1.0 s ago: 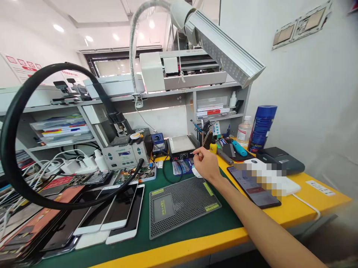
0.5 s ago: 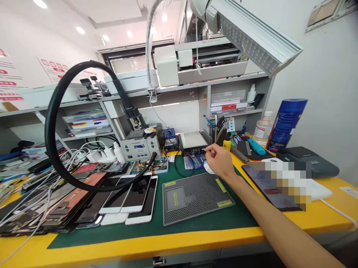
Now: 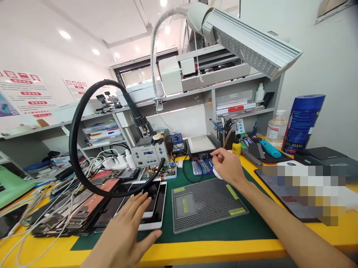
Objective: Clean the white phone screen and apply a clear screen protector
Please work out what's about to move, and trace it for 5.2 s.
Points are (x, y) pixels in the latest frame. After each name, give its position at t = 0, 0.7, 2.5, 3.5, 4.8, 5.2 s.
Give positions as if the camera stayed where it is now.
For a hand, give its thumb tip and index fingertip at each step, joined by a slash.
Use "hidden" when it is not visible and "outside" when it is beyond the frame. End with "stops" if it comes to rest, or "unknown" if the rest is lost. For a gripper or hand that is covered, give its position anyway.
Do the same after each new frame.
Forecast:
white smartphone: (149, 198) (151, 202) (233, 159) (241, 156) (236, 157) (235, 157)
white cleaning wipe: (217, 173) (217, 173) (217, 173) (220, 170) (203, 169) (203, 169)
black cable with white plug: (191, 173) (191, 173) (191, 173) (191, 173) (186, 166) (183, 162)
right hand: (216, 158)/(213, 158) (214, 160)/(211, 160) (232, 147)/(230, 151) (242, 144)/(237, 146) (237, 146)/(236, 147) (236, 146)/(234, 147)

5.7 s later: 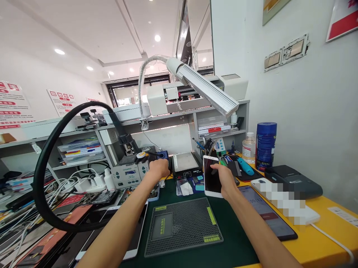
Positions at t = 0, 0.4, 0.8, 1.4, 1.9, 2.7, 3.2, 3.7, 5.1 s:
white smartphone: (212, 176) (212, 177) (212, 177) (195, 202) (171, 222) (169, 226) stops
white cleaning wipe: (186, 189) (186, 189) (186, 189) (186, 189) (186, 189) (186, 189) (186, 189) (187, 189) (161, 197)
right hand: (211, 165)/(211, 167) (211, 166)/(211, 167) (211, 166)/(212, 169) (186, 195)/(185, 193) (160, 225)/(160, 221) (173, 205)/(162, 201) (195, 159)/(197, 168) (185, 182)/(187, 179) (159, 183)/(169, 193)

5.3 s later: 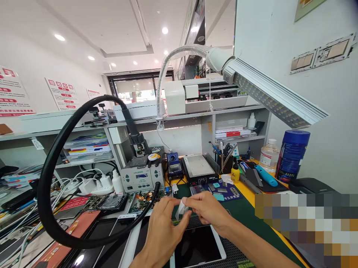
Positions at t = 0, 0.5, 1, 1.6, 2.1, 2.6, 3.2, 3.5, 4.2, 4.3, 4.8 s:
white cleaning wipe: (182, 208) (182, 210) (178, 207) (184, 209) (184, 208) (184, 208) (185, 210) (186, 209) (189, 232) (189, 232) (182, 219)
left hand: (186, 211)/(184, 205) (181, 201)/(185, 202) (174, 199)/(176, 204) (178, 199)/(181, 205) (177, 200)/(180, 205) (179, 203)/(180, 201) (179, 202)/(182, 206) (178, 202)/(180, 210) (188, 219)/(189, 233) (188, 219)/(189, 232) (182, 207)/(186, 212)
right hand: (182, 197)/(192, 212) (188, 189)/(182, 208) (186, 200)/(187, 194) (185, 203)/(186, 210) (186, 196)/(186, 207) (187, 197)/(187, 208) (187, 197)/(186, 206) (188, 197)/(186, 203) (187, 215)/(182, 217) (187, 215)/(182, 217) (190, 186)/(187, 215)

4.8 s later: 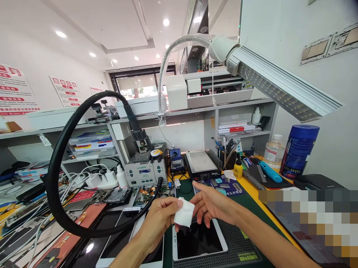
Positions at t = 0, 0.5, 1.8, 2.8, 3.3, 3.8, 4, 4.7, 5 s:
white cleaning wipe: (184, 213) (184, 206) (189, 210) (187, 206) (188, 209) (185, 212) (183, 212) (181, 213) (187, 220)
left hand: (184, 201)/(188, 206) (182, 196)/(184, 200) (186, 203)/(187, 203) (184, 206)/(183, 204) (180, 210)/(184, 214) (176, 207)/(177, 213) (174, 207)/(175, 212) (172, 208)/(174, 213) (176, 214)/(178, 221)
right hand: (192, 182)/(189, 209) (183, 199)/(182, 205) (190, 201)/(184, 204) (190, 208)/(184, 206) (194, 203)/(185, 209) (190, 219)/(176, 206) (185, 218)/(172, 208) (180, 217)/(173, 218) (185, 219)/(179, 223)

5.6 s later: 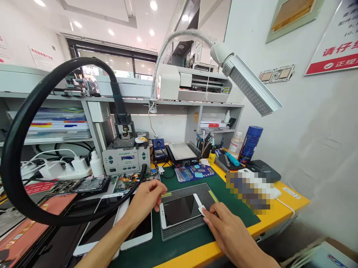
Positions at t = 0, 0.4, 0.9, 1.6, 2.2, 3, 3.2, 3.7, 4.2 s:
white cleaning wipe: (202, 210) (199, 210) (165, 218) (199, 207) (192, 192) (195, 195) (194, 196) (167, 203) (160, 204)
left hand: (166, 186)/(166, 194) (162, 226)/(168, 198) (160, 225)/(168, 196) (164, 226)/(169, 197) (164, 227)/(169, 197) (163, 226)/(170, 198) (163, 227)/(169, 196) (164, 229)/(169, 196) (164, 232)/(166, 198)
right hand: (207, 220)/(200, 211) (203, 220)/(197, 210) (167, 229)/(164, 216) (207, 214)/(199, 207) (200, 195)/(192, 193) (201, 198)/(195, 194) (198, 201)/(191, 195) (172, 208)/(165, 203) (165, 210)/(157, 208)

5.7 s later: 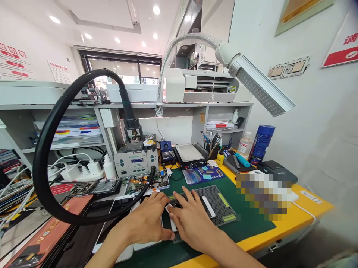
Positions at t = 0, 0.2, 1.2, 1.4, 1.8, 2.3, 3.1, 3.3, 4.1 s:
white smartphone: (191, 212) (190, 212) (189, 213) (192, 210) (191, 214) (191, 214) (214, 208) (210, 208) (208, 208)
white cleaning wipe: (168, 208) (169, 208) (193, 200) (174, 207) (204, 197) (208, 197) (225, 190) (222, 194) (221, 199)
left hand: (172, 238)/(172, 206) (172, 237)/(173, 208) (175, 233)/(173, 210) (173, 230)/(173, 214) (175, 230)/(174, 211) (167, 232)/(172, 208) (204, 220)/(196, 198) (201, 223)/(197, 199) (201, 224)/(197, 200)
right hand: (174, 213)/(167, 210) (173, 217)/(168, 211) (195, 206)/(190, 200) (174, 215)/(169, 208) (209, 201)/(203, 196) (214, 200)/(206, 195) (231, 192)/(223, 189) (227, 201)/(218, 193) (227, 214)/(219, 192)

